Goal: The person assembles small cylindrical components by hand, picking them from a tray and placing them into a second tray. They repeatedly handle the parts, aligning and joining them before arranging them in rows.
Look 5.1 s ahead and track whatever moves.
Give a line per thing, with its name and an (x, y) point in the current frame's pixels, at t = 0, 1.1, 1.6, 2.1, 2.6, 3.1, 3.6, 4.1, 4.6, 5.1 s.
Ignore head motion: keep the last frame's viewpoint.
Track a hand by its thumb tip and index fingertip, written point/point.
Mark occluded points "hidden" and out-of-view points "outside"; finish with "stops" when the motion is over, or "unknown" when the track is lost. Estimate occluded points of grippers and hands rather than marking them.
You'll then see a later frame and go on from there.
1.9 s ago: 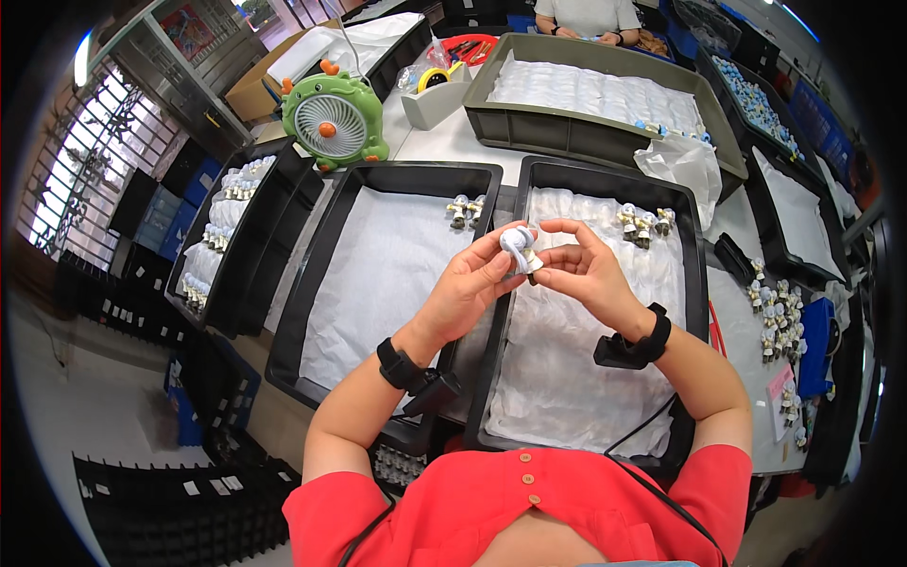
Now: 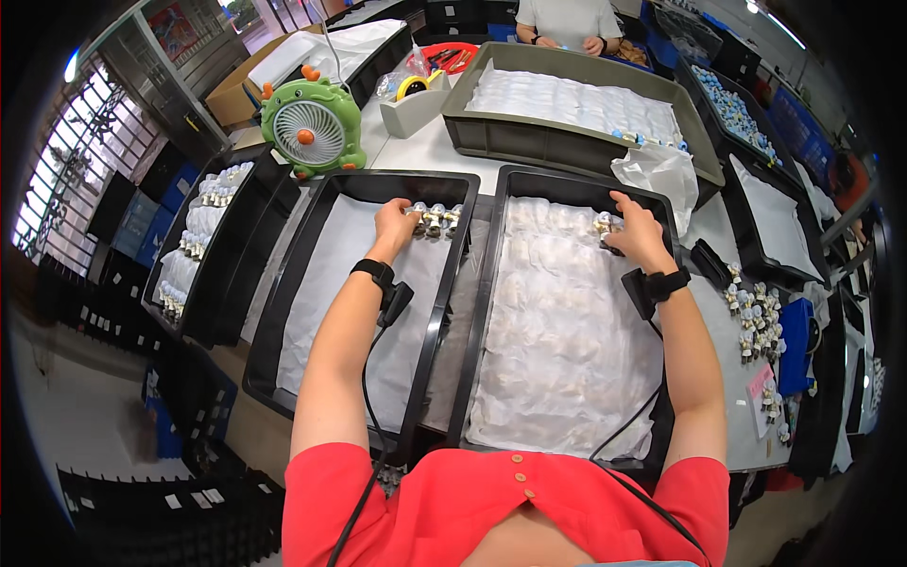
small white and gold figurine: (604, 228) (529, 267) (510, 273) (508, 274) (509, 271) (506, 272) (515, 282) (514, 284) (515, 278) (505, 267)
left hand: (417, 213)/(406, 204) (515, 276)/(502, 233) (496, 265)/(509, 234) (494, 268)/(508, 233) (490, 264)/(506, 234) (490, 262)/(498, 241) (500, 267)/(517, 252) (501, 268)/(522, 251) (489, 262)/(519, 247) (482, 259)/(497, 238)
right hand: (611, 236)/(612, 198) (535, 270)/(528, 232) (517, 310)/(510, 235) (516, 307)/(512, 236) (515, 308)/(509, 239) (516, 307)/(508, 236) (508, 313)/(520, 235) (506, 323)/(523, 220) (512, 324)/(520, 228) (516, 304)/(530, 257)

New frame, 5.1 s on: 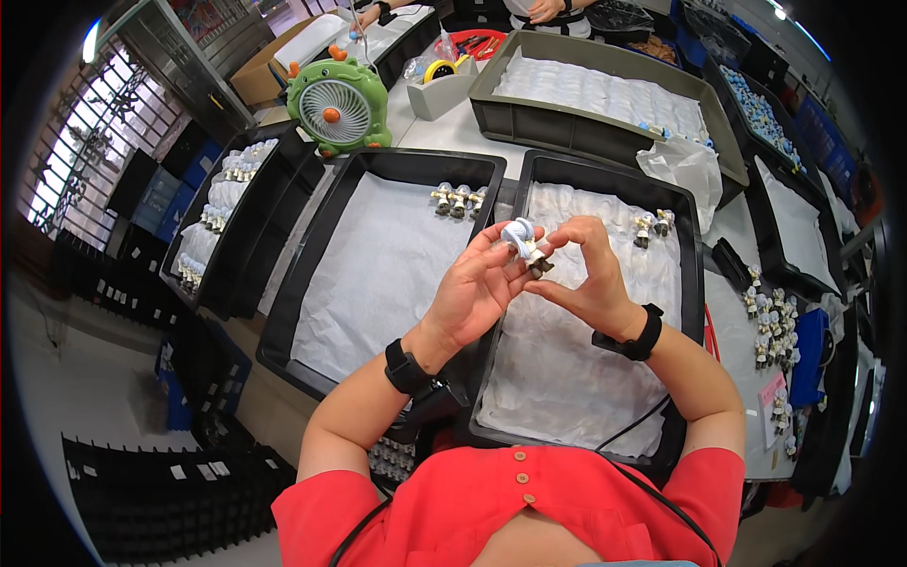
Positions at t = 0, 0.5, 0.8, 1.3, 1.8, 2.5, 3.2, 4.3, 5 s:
small white and gold figurine: (526, 247) (492, 201) (409, 185) (428, 197) stops
small white and gold figurine: (642, 230) (642, 230) (642, 230) (642, 233) (641, 236) (577, 224) (538, 260) (536, 273) (533, 281)
left hand: (503, 239)/(520, 220) (492, 198)/(490, 182) (415, 187)/(403, 178) (427, 194)/(416, 186) (420, 189)/(410, 181) (549, 234)/(537, 190) (515, 250)/(518, 224) (496, 264)/(495, 231) (494, 272)/(489, 236)
right hand: (535, 287)/(551, 239) (549, 267)/(560, 244) (566, 232)/(570, 217) (598, 204)/(600, 192) (640, 211)/(643, 186) (573, 240)/(582, 172) (536, 301)/(538, 201) (495, 299)/(497, 210) (494, 304)/(493, 222)

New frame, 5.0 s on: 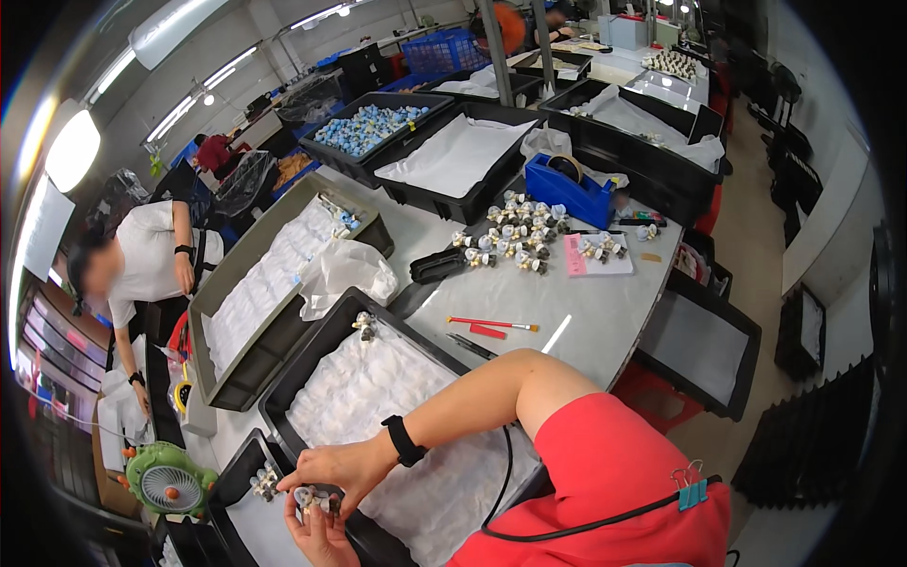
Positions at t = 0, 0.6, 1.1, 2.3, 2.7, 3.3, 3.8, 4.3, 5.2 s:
small white and gold figurine: (317, 500) (316, 501) (313, 498) (301, 502) (304, 500) (245, 497) (261, 484) (244, 508) (244, 508)
small white and gold figurine: (364, 326) (364, 326) (364, 326) (364, 326) (364, 326) (364, 326) (364, 326) (346, 373) (311, 479)
left hand: (315, 506)/(293, 488) (306, 510)/(295, 489) (303, 505)/(306, 484) (301, 503)/(300, 475) (305, 502)/(305, 475) (249, 495)/(241, 496) (262, 483)/(253, 481) (234, 473)/(228, 463) (315, 499)/(279, 470)
right hand: (344, 515)/(278, 485) (347, 515)/(274, 480) (348, 510)/(277, 473) (344, 505)/(278, 460) (348, 499)/(320, 485) (315, 449)/(303, 445) (318, 418)/(310, 414) (383, 320)/(371, 315) (337, 501)/(268, 478)

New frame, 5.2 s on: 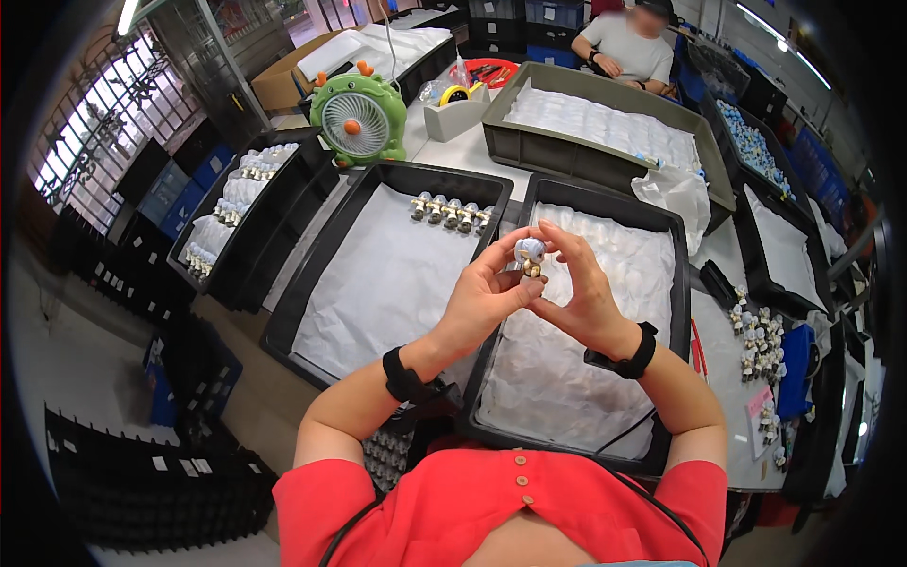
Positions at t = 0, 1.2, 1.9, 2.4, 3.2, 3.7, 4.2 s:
small white and gold figurine: (530, 262) (539, 273) (533, 281) (526, 274) (520, 268) (432, 193) (402, 198)
left hand: (536, 280)/(533, 229) (514, 270)/(530, 257) (514, 266)/(546, 263) (505, 259)/(534, 254) (501, 254)/(522, 246) (434, 195)/(439, 188) (404, 199)/(397, 190)
right hand: (529, 298)/(541, 224) (528, 317)/(561, 228) (521, 328)/(545, 231) (522, 321)/(530, 248) (529, 306)/(532, 282) (537, 295)/(535, 280) unknown

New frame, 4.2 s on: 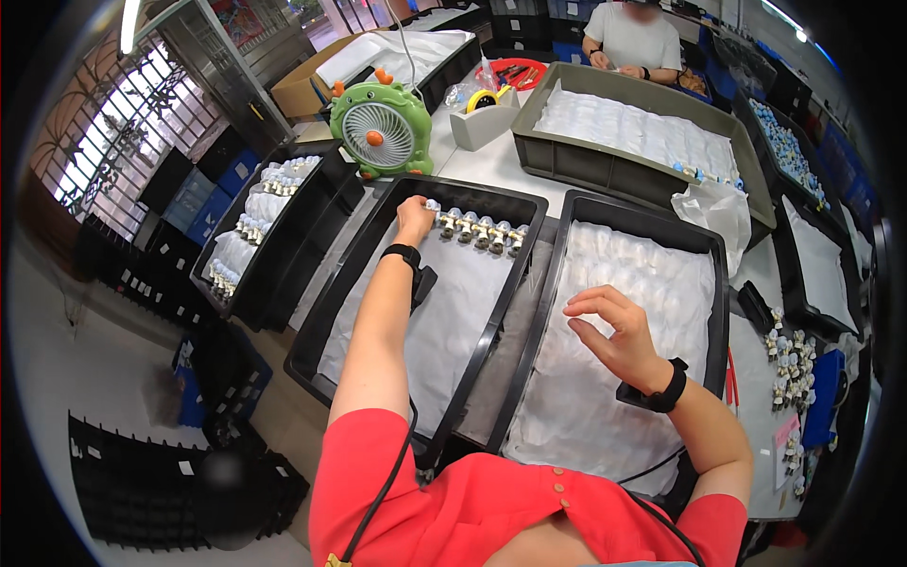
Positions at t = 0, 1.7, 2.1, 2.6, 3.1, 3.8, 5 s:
white tissue paper sheet: (609, 357) (619, 367) (616, 374) (658, 231) (626, 265) (648, 237) (583, 253)
left hand: (433, 213)/(425, 203) (488, 338)/(501, 306) (522, 393)/(544, 360) (535, 407)/(559, 376) (535, 418)/(560, 385) (559, 342)/(553, 271) (508, 225)/(513, 216)

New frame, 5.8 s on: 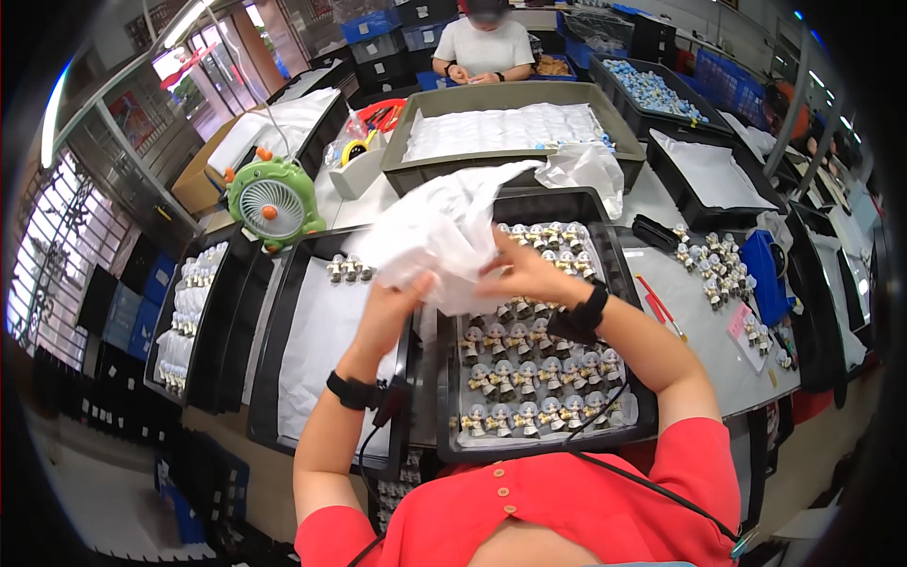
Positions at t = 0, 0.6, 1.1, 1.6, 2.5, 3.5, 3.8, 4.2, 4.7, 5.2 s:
white tissue paper sheet: (439, 234) (548, 169) stops
small white and gold figurine: (473, 269) (473, 269) (473, 269) (476, 268) (438, 302) (424, 307) (424, 312) (435, 307) (433, 316) (482, 346)
small white and gold figurine: (495, 267) (495, 267) (495, 267) (486, 274) (464, 294) (464, 313) (457, 315) (463, 303) (466, 296) (474, 281)
left hand: (430, 275)/(431, 258) (441, 322)/(441, 294) (435, 312)/(441, 294) (457, 322)/(463, 305) (453, 301)/(458, 277) (439, 317)/(431, 294) (441, 321)/(435, 298) (452, 317)/(437, 284) (453, 321)/(444, 292) (494, 359)/(492, 336)
right hand: (479, 288)/(473, 235) (540, 199)/(564, 184) (509, 232)/(510, 210) (498, 282)/(473, 257) (464, 312)/(441, 281) (462, 341)/(437, 300) (457, 344)/(436, 301) (482, 342)/(452, 276) (480, 331)/(456, 269) (487, 313)/(465, 256)

